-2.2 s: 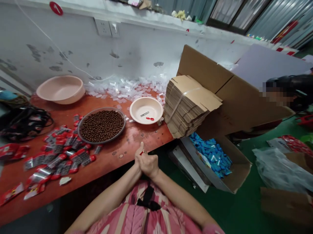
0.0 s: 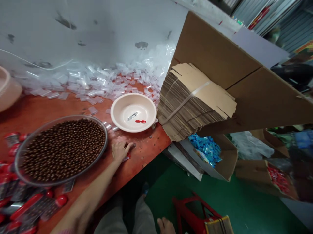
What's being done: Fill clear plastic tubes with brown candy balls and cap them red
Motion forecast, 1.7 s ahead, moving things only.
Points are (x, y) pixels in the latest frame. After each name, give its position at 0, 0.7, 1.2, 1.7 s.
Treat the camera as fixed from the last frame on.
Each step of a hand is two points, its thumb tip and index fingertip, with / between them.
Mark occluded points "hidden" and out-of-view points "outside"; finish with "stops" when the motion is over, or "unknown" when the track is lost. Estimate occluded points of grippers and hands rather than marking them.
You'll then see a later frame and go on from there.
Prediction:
left hand: (131, 144)/(127, 145) (127, 142)/(128, 139) (124, 144)/(126, 141) (118, 142)/(121, 138)
right hand: (160, 218)/(159, 223) (157, 150)/(157, 144) (128, 143)/(128, 140) (139, 124)/(145, 123)

